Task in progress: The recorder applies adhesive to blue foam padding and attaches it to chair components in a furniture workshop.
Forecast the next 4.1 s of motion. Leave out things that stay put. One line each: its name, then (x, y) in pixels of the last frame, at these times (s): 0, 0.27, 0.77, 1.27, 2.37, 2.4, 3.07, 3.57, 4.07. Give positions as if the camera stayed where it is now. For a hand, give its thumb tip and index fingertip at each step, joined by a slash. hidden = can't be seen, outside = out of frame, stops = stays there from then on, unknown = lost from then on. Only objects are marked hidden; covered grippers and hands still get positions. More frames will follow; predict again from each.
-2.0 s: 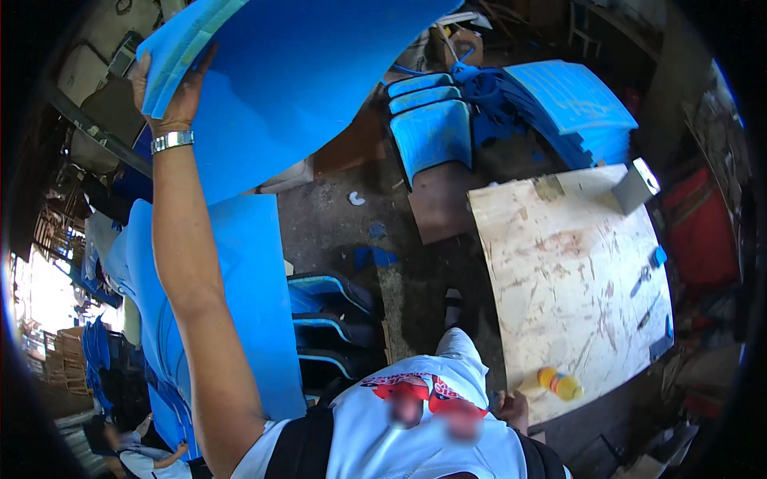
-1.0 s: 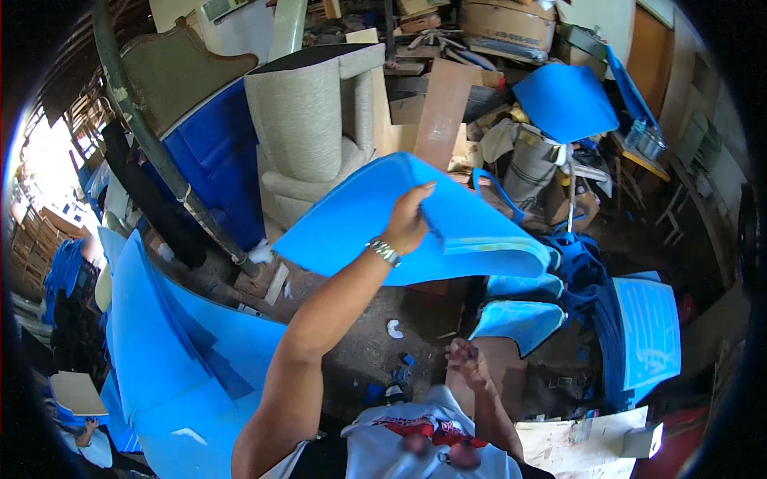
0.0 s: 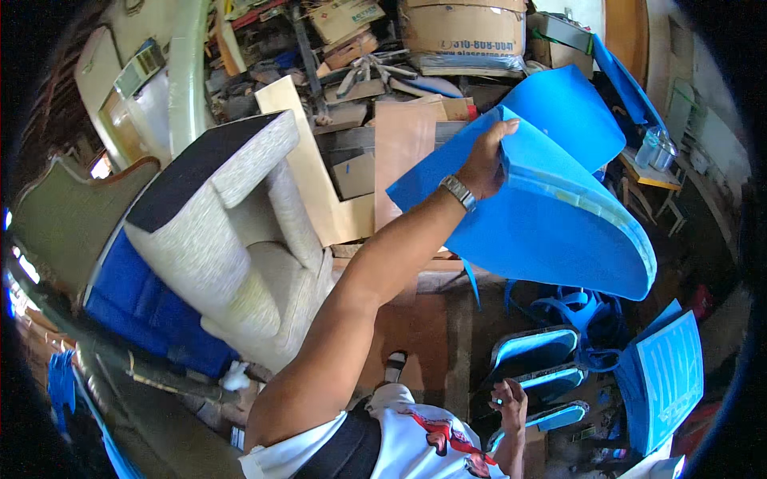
blue foam sheet bundle: (539, 216) (535, 156) (436, 41) (443, 74) (406, 114) stops
left hand: (513, 122)/(530, 129) (491, 52)/(505, 56) outside (355, 43)/(372, 37) (409, 322)/(405, 324) (403, 324)/(398, 325) (484, 391)/(484, 382) (501, 446)/(499, 440) outside
right hand: (503, 383)/(502, 380) (499, 362)/(500, 361) (471, 321)/(476, 322) (463, 317)/(467, 320) (415, 465)/(407, 469) (404, 470)/(396, 475) outside outside outside

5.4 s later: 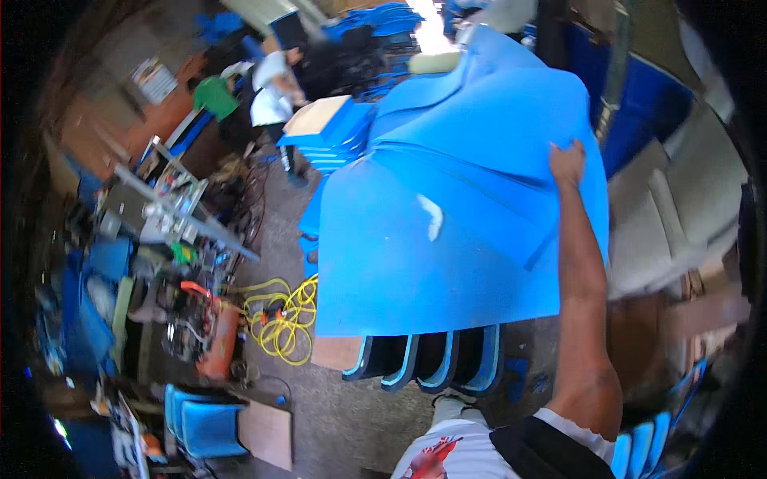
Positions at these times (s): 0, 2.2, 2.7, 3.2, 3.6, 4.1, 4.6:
stack of blue foam sheets: (497, 132) outside hidden outside outside outside outside

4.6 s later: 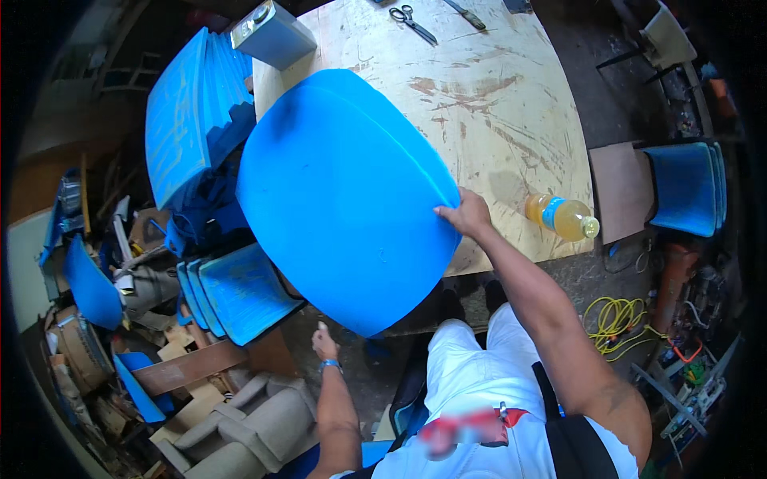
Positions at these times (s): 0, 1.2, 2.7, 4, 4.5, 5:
stack of blue foam sheets: (348, 201) (412, 168) (411, 173) (421, 174) (415, 175) (422, 175)
plastic bottle of yellow adhesive: (560, 216) (569, 184) (559, 40) stops
left hand: (317, 323)/(325, 337) (450, 239)/(403, 207) (305, 233)/(300, 234) (321, 222)/(315, 218) (309, 231)/(306, 231) (315, 235)/(310, 232)
right hand: (436, 214)/(447, 200) (542, 210)/(554, 187) (492, 170)/(507, 171) (513, 178)/(525, 177) (529, 172)/(533, 174) (538, 165)/(538, 169)

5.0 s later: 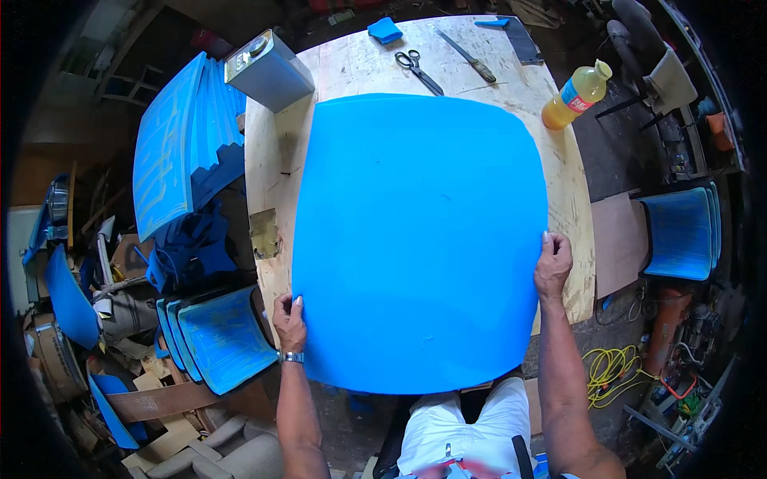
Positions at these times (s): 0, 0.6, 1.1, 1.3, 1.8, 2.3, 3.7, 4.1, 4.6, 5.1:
stack of blue foam sheets: (419, 243) (419, 238) (416, 244) (451, 250) (479, 259) (485, 261) (452, 266) (429, 279) (436, 270) (441, 269)
left hand: (300, 298)/(295, 294) (305, 284)/(298, 281) (277, 271)/(259, 262) (287, 245)/(267, 231) (441, 323)/(441, 305) (495, 345)/(493, 338) (331, 362)/(334, 364) (320, 366)/(319, 363) (308, 357)/(313, 355) (296, 344)/(290, 349)
right hand: (545, 233)/(544, 237) (529, 228)/(537, 229) (504, 292)/(520, 280) (496, 362)/(506, 352) (524, 351)/(525, 346) (543, 315)/(540, 316) (567, 295)/(568, 288) (569, 290)/(569, 283) (556, 311)/(555, 312) (555, 286)/(563, 276)

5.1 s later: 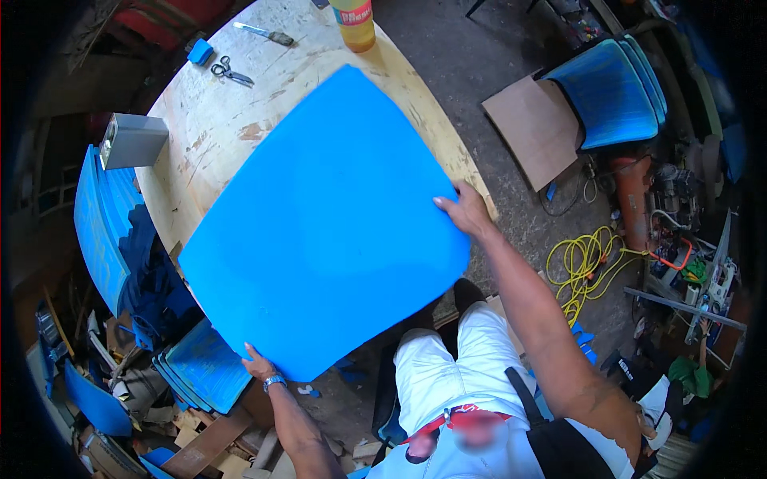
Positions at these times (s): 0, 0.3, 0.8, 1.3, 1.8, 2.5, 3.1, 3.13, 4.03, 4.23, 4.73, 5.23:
stack of blue foam sheets: (326, 228) (356, 205) (352, 179) (360, 152) (346, 157) (336, 174) stops
plastic bottle of yellow adhesive: (354, 20) (354, 20) (354, 20) (354, 20) (354, 20) (322, 20) outside outside outside stops
black-handled scissors: (231, 72) (231, 72) (231, 72) (231, 72) (231, 72) (231, 72) (231, 72) (231, 72) (227, 72) (233, 87) (434, 70) (564, 232)
left hand: (244, 341)/(246, 347) (245, 293)/(238, 300) (256, 286)/(239, 304) (382, 118)/(346, 109) (404, 117)/(366, 101) (412, 127)/(378, 108) (415, 109)/(382, 96) (418, 106)/(384, 93) (436, 107)/(406, 94) (437, 110)/(404, 96) (412, 111)/(376, 94) (549, 256)/(558, 233)
right hand: (442, 200)/(453, 186) (495, 204)/(505, 197) (471, 163)/(482, 157) (464, 141)/(469, 124) (450, 78)/(441, 90) (347, 2)/(326, 17) outside/(317, 9) outside/(317, 2) (251, 84)/(255, 72) (260, 83)/(264, 74) (485, 100)/(462, 97) (577, 246)/(560, 251)

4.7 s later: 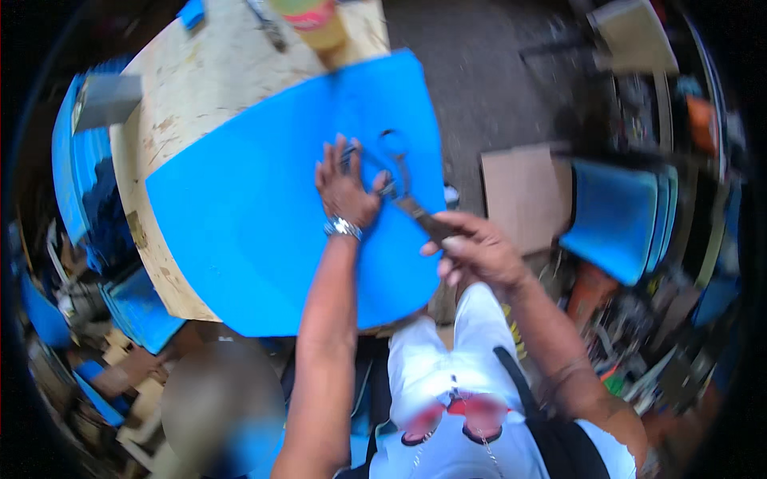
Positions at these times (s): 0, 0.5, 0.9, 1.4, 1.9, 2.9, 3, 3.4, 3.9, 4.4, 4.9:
black-handled scissors: (405, 198) (472, 356) (469, 338) (444, 340) (466, 317) (459, 250) (455, 239) (436, 213) (436, 221) (434, 190) (431, 160)
left hand: (385, 174)/(354, 141) (451, 360)/(470, 346) (459, 341)/(456, 333) (428, 326)/(422, 313) (405, 280)/(419, 277) (385, 146)/(353, 111) (391, 142)/(361, 106) (378, 149)/(351, 117) (380, 153)/(353, 120) unknown
right hand: (450, 242)/(432, 216) (480, 364)/(463, 359) (449, 363)/(447, 340) (434, 380)/(419, 374) (443, 330)/(436, 332) (438, 281)/(443, 275) (438, 266)/(444, 257) (431, 248)/(429, 233) (429, 246)/(429, 236) (426, 226)/(424, 220) (421, 201)/(422, 202)

